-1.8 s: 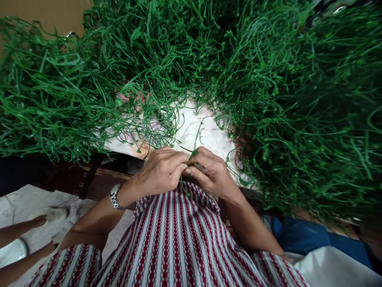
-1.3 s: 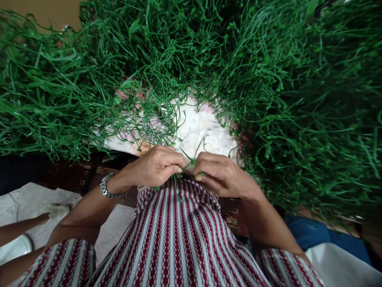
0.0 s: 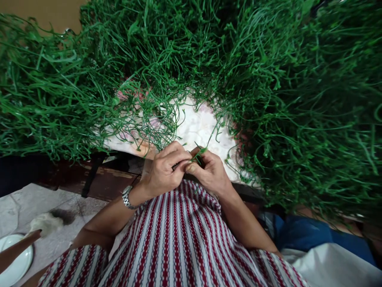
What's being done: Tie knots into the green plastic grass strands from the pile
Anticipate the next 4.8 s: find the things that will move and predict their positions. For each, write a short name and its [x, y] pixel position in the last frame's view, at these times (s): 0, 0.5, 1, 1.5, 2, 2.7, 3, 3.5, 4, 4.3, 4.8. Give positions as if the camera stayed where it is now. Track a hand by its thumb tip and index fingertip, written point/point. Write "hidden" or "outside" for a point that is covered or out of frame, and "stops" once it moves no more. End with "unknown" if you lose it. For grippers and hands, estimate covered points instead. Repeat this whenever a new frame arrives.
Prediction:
long green plastic grass strand: [198, 155] [193, 154] [196, 153] [196, 168] [198, 162] [184, 149] [183, 138] [194, 136] [182, 135] [182, 132] [186, 131]
small bunch of green plastic sprigs: hidden hidden hidden hidden hidden [222, 162] [212, 153] [208, 154] [202, 153] [203, 156] [205, 159]
left hand: [187, 160]/[193, 162] [187, 158]/[187, 160] [186, 161]/[182, 169] [192, 174]/[186, 180] [192, 167]/[180, 174] [185, 162]/[174, 170] [184, 144]/[180, 155] [197, 144]/[203, 143] [190, 142]/[198, 143] [192, 144]/[198, 147] [195, 141]/[194, 145]
right hand: [186, 165]/[188, 161] [186, 164]/[188, 166] [195, 163]/[193, 165] [193, 174]/[195, 175] [192, 168]/[196, 176] [212, 161]/[211, 170] [207, 153]/[203, 157] [190, 164]/[195, 152] [196, 155]/[197, 150] [195, 155]/[192, 147] [193, 157]/[190, 154]

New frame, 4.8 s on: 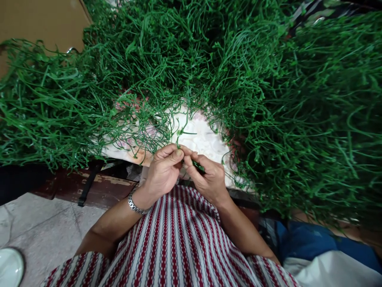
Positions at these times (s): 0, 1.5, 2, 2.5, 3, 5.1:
long green plastic grass strand: [179, 140] [192, 142] [171, 125] [175, 134] [189, 139] hidden
small bunch of green plastic sprigs: [198, 166] [201, 166] [218, 156] [201, 160] [196, 165] [221, 171]
left hand: [186, 149]/[186, 153] [191, 147]/[191, 156] [173, 132]/[177, 142] [170, 142]/[163, 156] [184, 147]/[182, 156] unknown
right hand: [186, 163]/[184, 160] [201, 164]/[199, 167] [216, 150]/[211, 152] [202, 151]/[195, 148] [180, 171]/[185, 166] [216, 176]/[207, 178]

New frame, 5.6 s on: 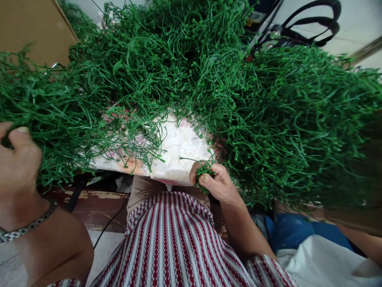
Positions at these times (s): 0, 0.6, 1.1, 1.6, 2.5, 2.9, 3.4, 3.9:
small bunch of green plastic sprigs: [204, 172] [192, 169] [195, 166] [198, 166] [199, 168] [201, 175] [217, 163] [216, 159]
right hand: [201, 178]/[193, 182] [189, 173]/[184, 176] [190, 169]/[189, 174] [193, 165]/[193, 169] [194, 170]/[196, 172] [197, 179]/[200, 185] [209, 163]/[207, 164] [209, 155]/[207, 162]

